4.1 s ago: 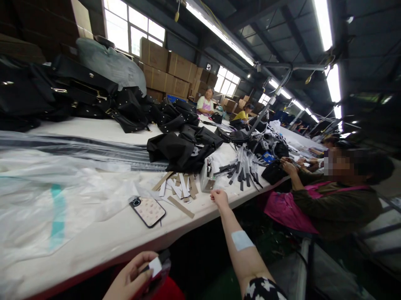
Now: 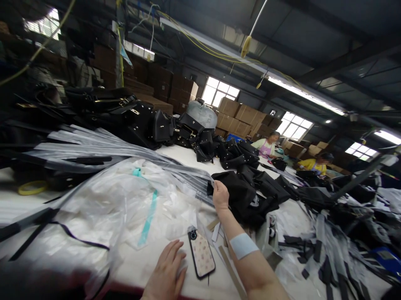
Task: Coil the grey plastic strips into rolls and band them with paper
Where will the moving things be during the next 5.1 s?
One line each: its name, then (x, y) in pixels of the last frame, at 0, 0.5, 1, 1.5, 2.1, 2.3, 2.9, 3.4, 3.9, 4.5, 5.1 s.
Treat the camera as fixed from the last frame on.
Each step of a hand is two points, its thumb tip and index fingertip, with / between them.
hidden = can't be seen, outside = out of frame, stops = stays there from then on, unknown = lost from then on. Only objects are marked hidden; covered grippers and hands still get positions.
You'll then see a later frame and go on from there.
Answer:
grey plastic strip with black ends: (204, 176) (177, 267) outside outside outside outside outside outside outside outside outside
left hand: (180, 267)/(186, 257) (162, 193)/(141, 176) outside outside outside outside outside (231, 250)/(241, 249) (246, 295)/outside (225, 287)/outside outside

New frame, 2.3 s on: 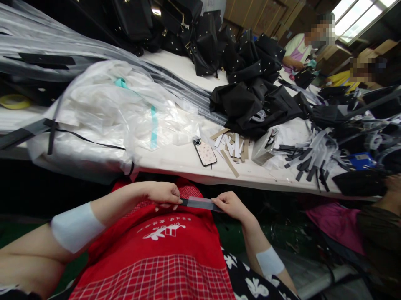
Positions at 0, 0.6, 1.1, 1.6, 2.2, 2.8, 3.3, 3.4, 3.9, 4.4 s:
grey plastic strip with black ends: (200, 203) (212, 189) (236, 176) (235, 175) (217, 178) (227, 174) (212, 175) (223, 180) (212, 172) (218, 181)
left hand: (185, 205)/(172, 211) (198, 182)/(196, 188) (227, 144)/(237, 142) (237, 169)/(233, 173) (219, 165)/(219, 177) (222, 175)/(213, 184) (218, 161)/(218, 163) (222, 181)/(215, 183) (215, 153)/(222, 165) (220, 169)/(215, 194)
right hand: (213, 199)/(220, 212) (219, 189)/(216, 199) (225, 181)/(218, 192) (229, 180)/(225, 188) (212, 185)/(210, 175) (232, 171)/(229, 179) (209, 199)/(201, 207) (232, 187)/(223, 197) (208, 189)/(203, 185) (226, 183)/(221, 182)

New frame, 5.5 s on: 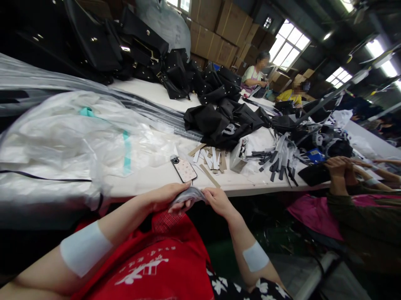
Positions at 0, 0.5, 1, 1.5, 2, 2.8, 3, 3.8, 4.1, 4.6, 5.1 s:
grey plastic strip with black ends: (190, 196) (191, 189) (188, 197) (175, 233) stops
brown and white paper strip: (211, 177) (211, 177) (211, 177) (211, 177) (207, 170) (211, 167) (187, 202) (185, 217) stops
left hand: (192, 182)/(189, 206) (184, 171)/(189, 178) (187, 182)/(190, 184) (189, 214)/(188, 220) (189, 212)/(187, 219) (187, 212)/(186, 219) (185, 210)/(187, 219) (185, 212)/(185, 220) (187, 220)/(184, 225) (184, 219)/(184, 223) (183, 221)/(181, 220)
right hand: (202, 190)/(205, 203) (193, 189)/(189, 186) (189, 202)/(189, 195) (197, 196)/(196, 194) (212, 179)/(212, 179) (220, 177)/(216, 174) (207, 207)/(204, 213) (185, 224)/(191, 224) (188, 210)/(192, 217) (186, 213)/(185, 215) (187, 220)/(185, 219)

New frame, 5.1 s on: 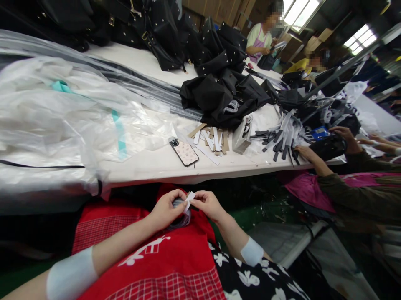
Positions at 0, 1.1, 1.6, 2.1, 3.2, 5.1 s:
grey plastic strip with black ends: (180, 212) (181, 198) (183, 195) (185, 192) (171, 184) hidden
brown and white paper strip: (189, 201) (184, 194) (186, 192) (187, 190) (171, 189) hidden
left hand: (187, 202)/(185, 202) (188, 194)/(186, 194) unknown
right hand: (191, 202)/(189, 201) (225, 171)/(223, 162) (250, 134)/(247, 139) (242, 149)/(242, 154) (170, 187)/(169, 189) unknown

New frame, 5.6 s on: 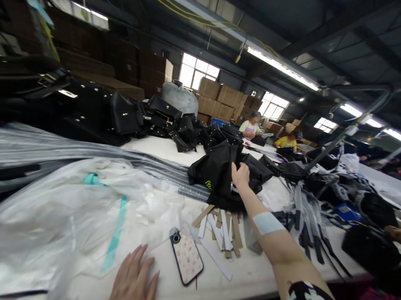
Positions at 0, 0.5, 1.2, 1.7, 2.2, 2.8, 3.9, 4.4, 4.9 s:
grey plastic strip with black ends: hidden hidden (177, 179) (185, 206) (196, 241) (197, 251) outside outside outside
small bunch of grey plastic strips: hidden hidden (112, 156) (131, 189) (156, 232) (154, 235) (137, 231) stops
right hand: (232, 165)/(234, 165) (194, 192)/(193, 189) (190, 185)/(190, 184) unknown

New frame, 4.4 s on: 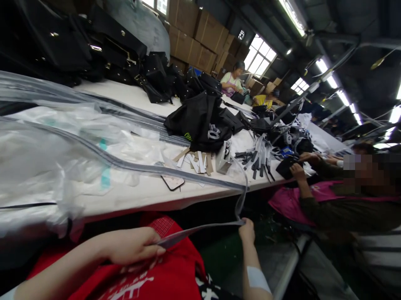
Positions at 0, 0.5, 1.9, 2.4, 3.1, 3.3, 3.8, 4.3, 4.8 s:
grey plastic strip with black ends: (204, 227) (184, 242) (169, 225) (176, 204) (185, 205) (168, 202) (178, 210) (188, 207) (175, 210)
left hand: (168, 251)/(150, 269) (179, 247)/(161, 266) (156, 230)/(142, 245) (163, 198)/(164, 202) (180, 203)/(180, 221) (164, 183)/(172, 188) (174, 200)/(179, 220) (178, 206)/(172, 227) (172, 196)/(173, 221)

